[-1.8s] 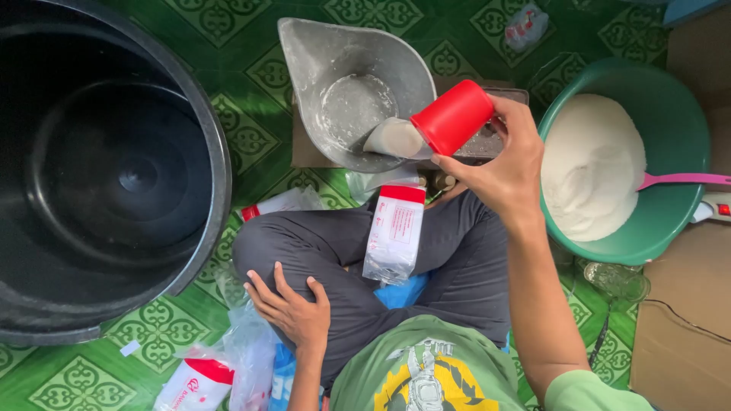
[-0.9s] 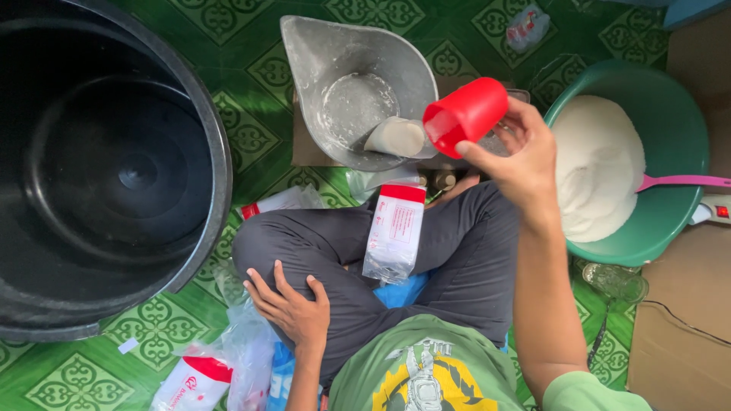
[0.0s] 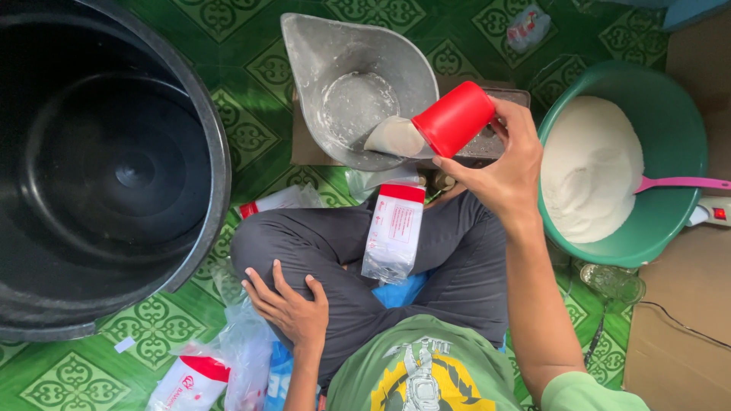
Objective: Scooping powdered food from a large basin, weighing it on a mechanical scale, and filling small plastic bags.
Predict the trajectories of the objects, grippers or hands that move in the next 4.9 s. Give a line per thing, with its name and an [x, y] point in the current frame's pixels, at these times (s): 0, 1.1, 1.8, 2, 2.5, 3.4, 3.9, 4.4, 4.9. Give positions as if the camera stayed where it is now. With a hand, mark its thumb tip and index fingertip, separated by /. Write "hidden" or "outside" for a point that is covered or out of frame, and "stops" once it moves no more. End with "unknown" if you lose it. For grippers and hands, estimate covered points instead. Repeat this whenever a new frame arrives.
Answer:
red plastic cup: [453, 119] [472, 116] [540, 142] [573, 164] [601, 211] [628, 200] [546, 150] [450, 132] [434, 127]
right hand: [442, 160]/[481, 102] [477, 144]/[500, 102] [549, 161]/[566, 133] [580, 178]/[595, 158] [603, 216]/[624, 216] [622, 208]/[658, 200] [547, 170]/[576, 139] [438, 161]/[478, 113] [423, 156]/[464, 108]

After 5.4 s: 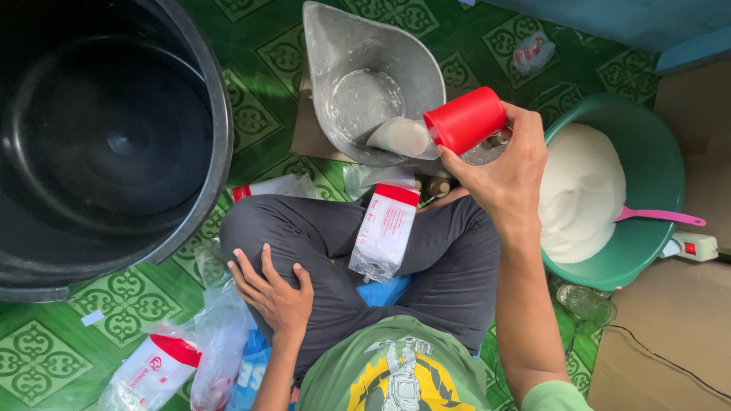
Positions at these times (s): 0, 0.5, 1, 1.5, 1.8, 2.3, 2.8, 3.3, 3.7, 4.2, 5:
red plastic cup: [465, 121] [471, 124] [497, 122] [473, 125] [471, 124] [493, 125] [509, 132] [465, 131] [465, 129] [497, 127] [477, 132]
right hand: [447, 150]/[498, 105] [450, 146]/[506, 112] [486, 136]/[530, 110] [441, 150]/[505, 112] [442, 151]/[505, 111] [482, 140]/[525, 115] [496, 147]/[542, 119] [437, 154]/[494, 116] [438, 152]/[497, 115] [484, 143]/[530, 116] [453, 152]/[508, 118]

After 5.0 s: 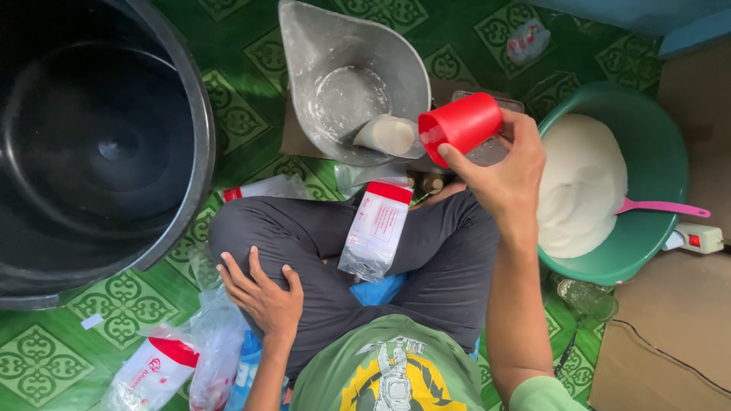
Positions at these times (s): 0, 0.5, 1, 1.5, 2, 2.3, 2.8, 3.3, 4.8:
red plastic cup: [460, 128] [447, 123] [473, 123] [487, 129] [449, 127] [447, 125] [449, 121] [483, 132] [613, 233]
left hand: [282, 267]/[252, 249] [283, 267]/[253, 249] [282, 266]/[252, 248] [282, 267]/[252, 249] [284, 269]/[254, 250] [283, 268]/[254, 250] [284, 266]/[254, 249] [284, 266]/[254, 247] [285, 264]/[272, 236]
right hand: [436, 149]/[493, 113] [421, 151]/[480, 108] [462, 138]/[506, 112] [473, 148]/[525, 116] [421, 152]/[482, 111] [418, 153]/[479, 109] [419, 150]/[481, 107] [477, 142]/[510, 119] [582, 242]/[639, 240]

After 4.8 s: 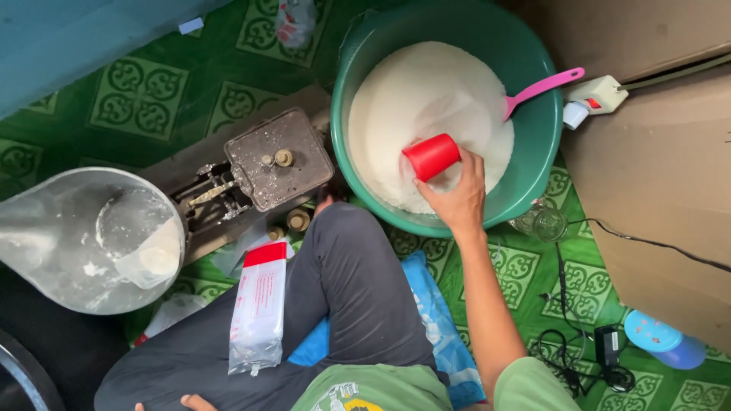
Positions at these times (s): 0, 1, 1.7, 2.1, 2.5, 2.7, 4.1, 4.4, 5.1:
red plastic cup: [432, 156] [377, 168] [107, 254] [51, 275] [39, 279] [41, 280] [89, 260] [53, 277] [40, 282]
left hand: [186, 392]/[146, 384] [196, 317]/[192, 320] [188, 324]/[186, 320] [180, 326]/[179, 321] stops
right hand: [416, 183]/[455, 147] [381, 193]/[404, 151] [119, 298]/[122, 213] [80, 315]/[48, 243] [73, 312]/[27, 251] [77, 312]/[26, 254] [101, 303]/[102, 226] [82, 316]/[48, 249] [80, 313]/[25, 260]

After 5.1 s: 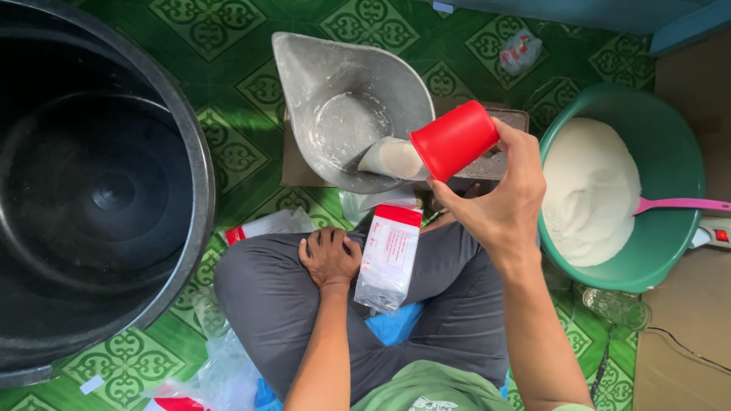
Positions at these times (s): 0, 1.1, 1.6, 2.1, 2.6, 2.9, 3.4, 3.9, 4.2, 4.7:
red plastic cup: [455, 140] [460, 140] [456, 139] [528, 144] [627, 197] [643, 224] [643, 229] [666, 232] [666, 212] [580, 155]
left hand: [345, 236]/[344, 233] [344, 235]/[344, 232] [345, 235]/[344, 232] [346, 238]/[344, 231] [343, 246]/[343, 239] [331, 256]/[331, 244] [336, 249]/[328, 244] [337, 253]/[330, 246] [344, 250]/[339, 245] [346, 248]/[343, 241]
right hand: [435, 181]/[494, 120] [438, 181]/[497, 119] [436, 181]/[493, 119] [521, 168]/[559, 130] [624, 215]/[654, 202] [629, 233]/[669, 235] [630, 240]/[668, 241] [666, 247]/[688, 241] [671, 235]/[695, 217] [574, 184]/[618, 143]

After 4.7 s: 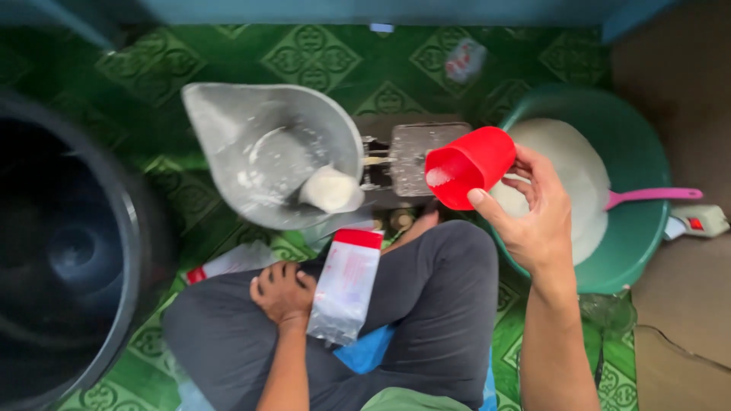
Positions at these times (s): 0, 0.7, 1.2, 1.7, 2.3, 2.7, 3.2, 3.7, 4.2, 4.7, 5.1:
red plastic cup: [469, 167] [348, 171] [358, 170] [399, 163] [353, 169] [349, 171] [351, 171] [398, 159] [377, 168] [346, 169] [367, 168]
right hand: [464, 195]/[505, 150] [338, 211]/[374, 147] [347, 208]/[393, 149] [385, 197]/[436, 145] [339, 210]/[383, 149] [340, 212]/[379, 152] [336, 213]/[380, 154] [388, 186]/[432, 146] [360, 206]/[411, 149] [337, 208]/[371, 148] [356, 201]/[404, 151]

